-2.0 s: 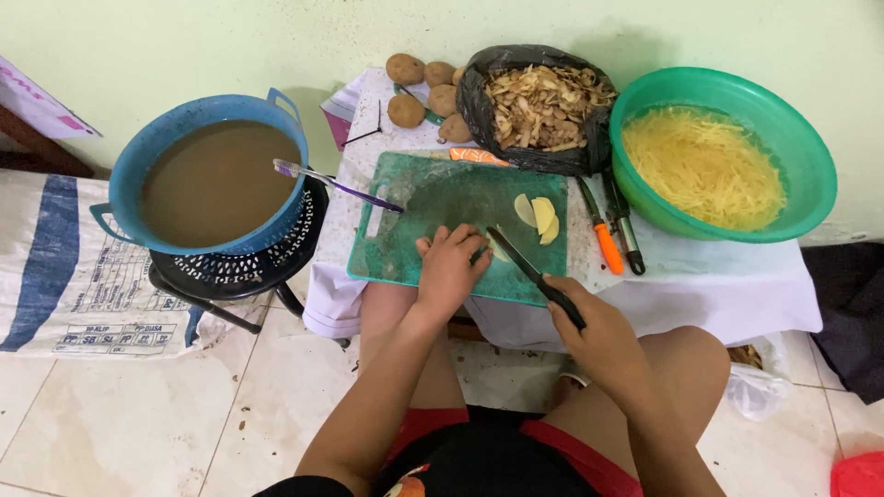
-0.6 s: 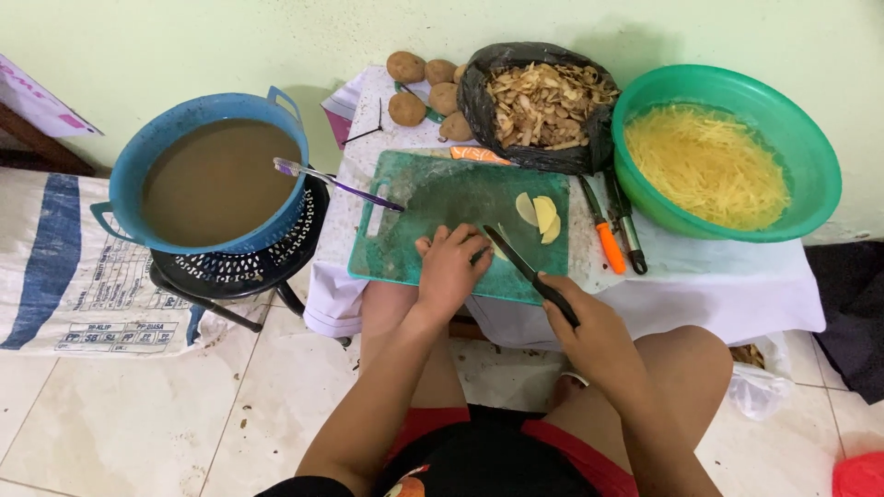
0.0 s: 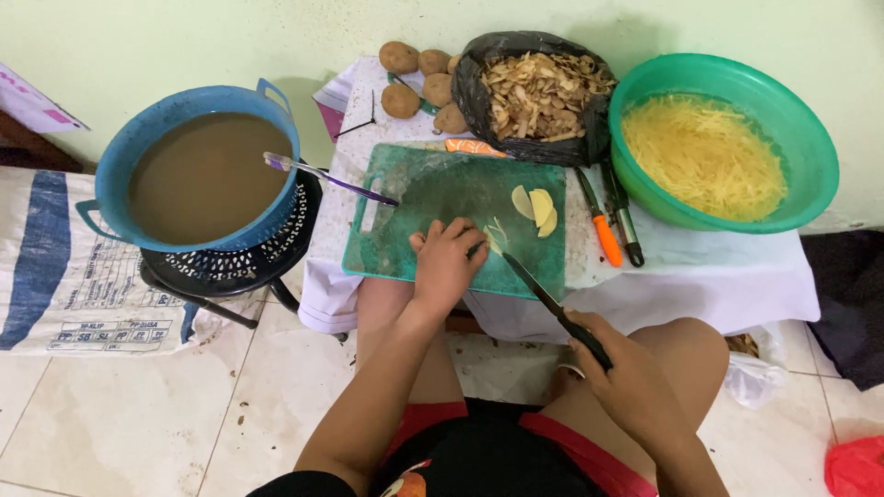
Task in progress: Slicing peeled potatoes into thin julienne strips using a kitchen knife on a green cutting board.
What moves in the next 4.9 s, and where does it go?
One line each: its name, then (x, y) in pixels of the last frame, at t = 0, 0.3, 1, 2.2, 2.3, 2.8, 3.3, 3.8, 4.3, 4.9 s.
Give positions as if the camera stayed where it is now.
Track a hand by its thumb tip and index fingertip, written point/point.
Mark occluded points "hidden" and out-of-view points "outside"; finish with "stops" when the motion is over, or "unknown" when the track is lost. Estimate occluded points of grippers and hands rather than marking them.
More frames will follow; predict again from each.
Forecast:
black-handled kitchen knife: (555, 308) (535, 276) (529, 273) (527, 279) (537, 291) (550, 283) (552, 290) (565, 283) (702, 178) (679, 186)
left hand: (491, 241)/(484, 243) (483, 248)/(483, 241) (481, 247)/(483, 241) (483, 249)/(485, 244) (484, 250)/(484, 245) (482, 250)/(482, 244) (483, 252)/(484, 241) (474, 236)/(479, 219) (480, 248)/(476, 228) (531, 218)/(522, 206)
right hand: (576, 341)/(571, 320) (558, 301)/(548, 281) (547, 297)/(540, 280) (547, 301)/(542, 285) (555, 328)/(552, 296) (566, 321)/(564, 290) (578, 316)/(570, 294) (593, 302)/(580, 285) (714, 199)/(720, 181) (690, 222)/(694, 192)

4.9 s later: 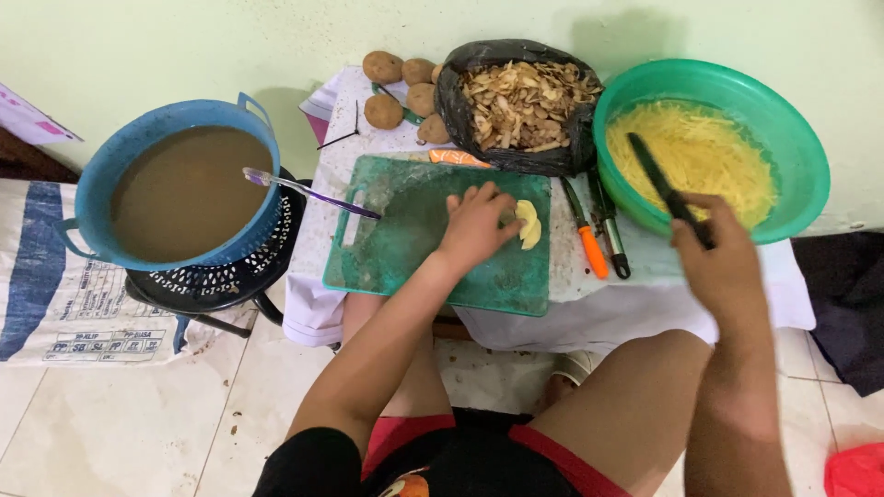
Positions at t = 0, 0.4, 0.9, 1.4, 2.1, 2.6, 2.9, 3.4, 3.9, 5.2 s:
black-handled kitchen knife: (668, 193) (595, 239) (575, 276) (529, 289) (503, 285) (520, 314) (520, 305) (508, 287) (522, 313) (525, 319)
peeled potato slice: (526, 215) (528, 218) (523, 216) (478, 251) (473, 256) (473, 251) stops
left hand: (521, 226)/(512, 213) (523, 235)/(516, 222) (511, 220)/(511, 216) (463, 257)/(458, 242) (475, 267)/(472, 238) (475, 268)/(470, 244) (476, 267)/(471, 244) (476, 266)/(472, 240) (476, 265)/(470, 243) (468, 257)/(468, 246)
right hand: (680, 231)/(684, 200) (610, 276)/(610, 250) (585, 310)/(591, 281) (540, 326)/(541, 297) (514, 325)/(515, 294) (535, 358)/(536, 323) (534, 345)/(536, 312) (520, 327)/(521, 296) (536, 361)/(536, 327) (539, 364)/(541, 332)

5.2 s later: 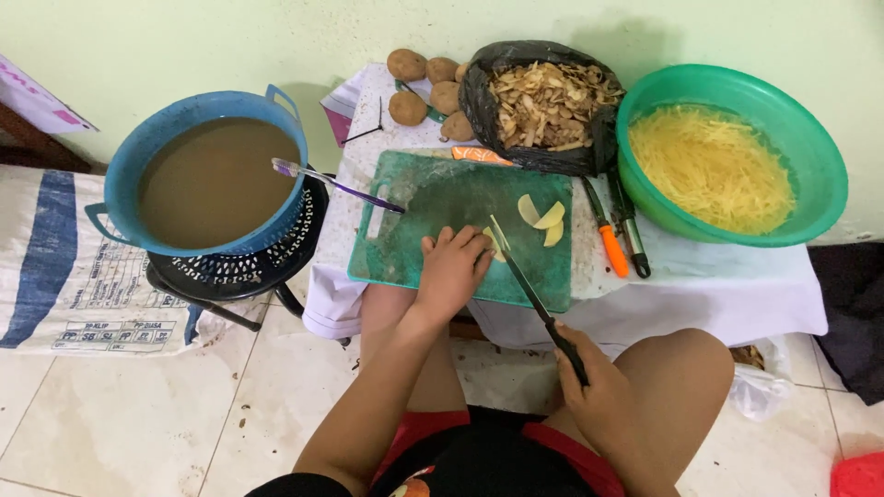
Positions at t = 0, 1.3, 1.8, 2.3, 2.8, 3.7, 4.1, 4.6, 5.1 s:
black-handled kitchen knife: (544, 316) (540, 315) (522, 283) (540, 321) (524, 285) (527, 285) (514, 282) (533, 304) (515, 285)
right hand: (559, 361)/(560, 329) (555, 361)/(555, 324) (533, 323)/(535, 293) (553, 368)/(555, 331) (535, 325)/(537, 296) (537, 325)/(540, 294) (524, 321)/(527, 291) (546, 349)/(548, 317) (527, 328)/(529, 295)

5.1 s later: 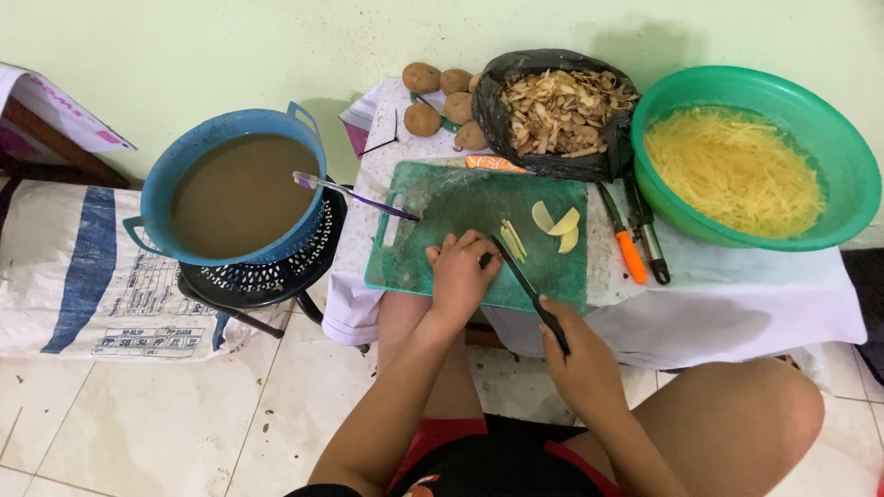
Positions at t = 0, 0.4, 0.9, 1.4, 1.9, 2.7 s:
black-handled kitchen knife: (532, 293) (550, 315) (571, 299) (582, 293) (755, 195) (718, 228)
left hand: (496, 260)/(493, 257) (497, 260)/(495, 258) (503, 255)/(503, 252) (501, 241)/(504, 237) (498, 254)/(500, 242) (562, 237)/(562, 214)
right hand: (544, 336)/(547, 303) (562, 357)/(563, 326) (594, 329)/(589, 308) (609, 311)/(598, 295) (768, 227)/(767, 195) (726, 271)/(730, 234)

